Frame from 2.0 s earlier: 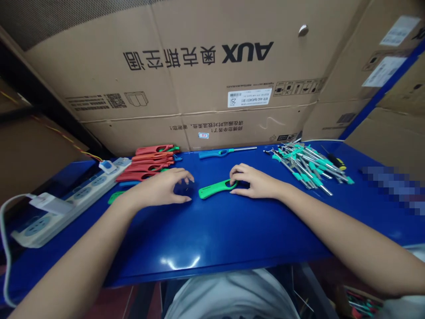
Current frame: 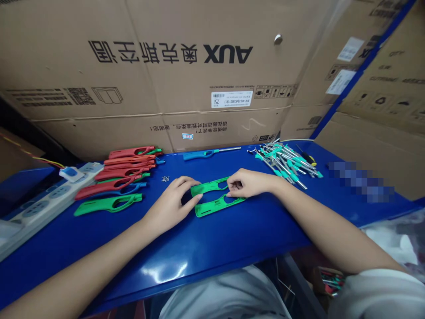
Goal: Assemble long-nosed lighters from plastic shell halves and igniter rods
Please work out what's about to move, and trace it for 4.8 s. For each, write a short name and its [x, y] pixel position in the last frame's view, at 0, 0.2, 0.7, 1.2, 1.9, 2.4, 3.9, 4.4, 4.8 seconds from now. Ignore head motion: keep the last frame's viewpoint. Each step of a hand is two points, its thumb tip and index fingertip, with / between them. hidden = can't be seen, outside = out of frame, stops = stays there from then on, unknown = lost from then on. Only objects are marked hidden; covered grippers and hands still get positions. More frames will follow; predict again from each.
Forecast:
metal igniter rod with teal collar and wires: hidden hidden hidden [278, 146] [238, 162] [225, 178] [236, 191] stops
left hand: [202, 198]/[202, 187] [213, 218]/[213, 200] [207, 207]/[210, 198] [207, 205]/[210, 196] [201, 193]/[197, 172] [199, 191]/[200, 177] [205, 199]/[205, 199] [207, 200]/[209, 199] [207, 201]/[209, 199]
right hand: [229, 197]/[237, 196] [227, 193]/[238, 193] [281, 168]/[281, 164] [277, 155]/[276, 152] [239, 168]/[241, 165] [226, 182]/[224, 182] [236, 193]/[236, 191] [240, 192]/[240, 194] [239, 193]/[241, 196]

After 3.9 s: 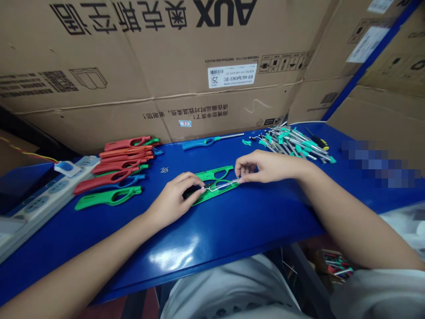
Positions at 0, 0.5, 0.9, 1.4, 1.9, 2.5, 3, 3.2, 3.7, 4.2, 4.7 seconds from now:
metal igniter rod with teal collar and wires: [239, 181] [239, 182] [239, 183] [239, 186] [235, 188] [235, 191] [233, 191] [233, 191] [233, 186] stops
left hand: [205, 190]/[206, 189] [208, 191]/[210, 190] [208, 192]/[210, 190] [203, 192]/[207, 192] [202, 192]/[205, 193] [201, 194]/[207, 194] [202, 200]/[203, 197] [203, 201]/[203, 198] [202, 203]/[208, 194] [205, 201]/[212, 193] [203, 201]/[211, 193]
right hand: [239, 183]/[239, 180] [242, 182]/[243, 183] [242, 183]/[244, 185] [235, 192]/[233, 186] [224, 195]/[221, 193] [226, 199]/[231, 196] [225, 201]/[230, 198] [224, 201]/[229, 198] [218, 193]/[228, 194] [221, 189]/[225, 190] [219, 190]/[220, 191]

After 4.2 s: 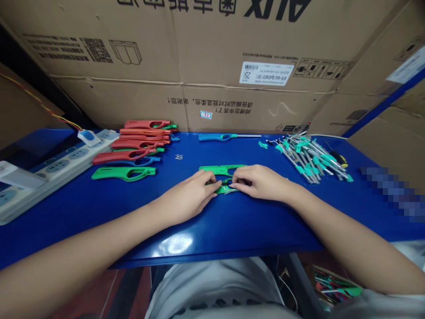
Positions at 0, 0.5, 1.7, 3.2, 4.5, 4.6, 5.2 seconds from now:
right hand: [232, 186]/[236, 188] [230, 186]/[230, 187] [229, 188]/[230, 189] [238, 189]/[233, 188] [236, 190]/[232, 190] [235, 183]/[231, 181] [258, 153]/[255, 148]

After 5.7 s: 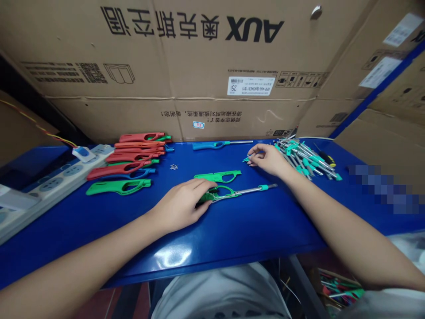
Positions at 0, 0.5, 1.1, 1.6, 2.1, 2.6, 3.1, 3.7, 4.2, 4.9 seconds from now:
small teal plastic trigger: [248, 160] [243, 157] [220, 192] stops
left hand: [209, 201]/[216, 189] [211, 200]/[215, 190] [211, 201]/[215, 193] [211, 201]/[215, 193] [211, 202]/[215, 193] [211, 203]/[214, 193] [211, 202]/[214, 194] [211, 202]/[215, 192] [216, 198]/[215, 198] [213, 196]/[220, 193]
right hand: [248, 159]/[249, 156] [245, 161]/[248, 163] [229, 191]/[226, 195] [226, 193]/[224, 196] [226, 192]/[224, 195] [226, 193]/[224, 196] [228, 196]/[225, 199] [224, 199]/[220, 184] [223, 199]/[221, 193] [224, 197]/[223, 193]

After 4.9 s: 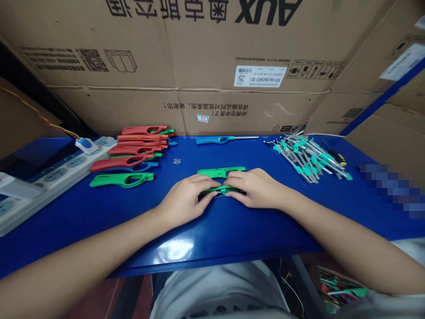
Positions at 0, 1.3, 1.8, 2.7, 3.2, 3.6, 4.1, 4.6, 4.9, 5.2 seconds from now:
clear plastic fuel tank: hidden hidden hidden [238, 151] [213, 176] [208, 175] [208, 176] [212, 183] stops
left hand: [217, 192]/[223, 190] [218, 200]/[224, 186] [217, 197]/[227, 188] [222, 185]/[223, 170] [218, 174]/[216, 176] [215, 170]/[210, 176] [218, 172]/[211, 176] [223, 183]/[218, 185] [222, 187]/[218, 185] [221, 188]/[220, 185]
right hand: [227, 193]/[226, 189] [259, 154]/[257, 156] [301, 150]/[298, 150] [243, 161]/[246, 160] [223, 197]/[222, 191] [228, 196]/[224, 195] [225, 183]/[230, 181] [226, 188]/[228, 185] [227, 189]/[227, 188] [227, 186]/[225, 185]

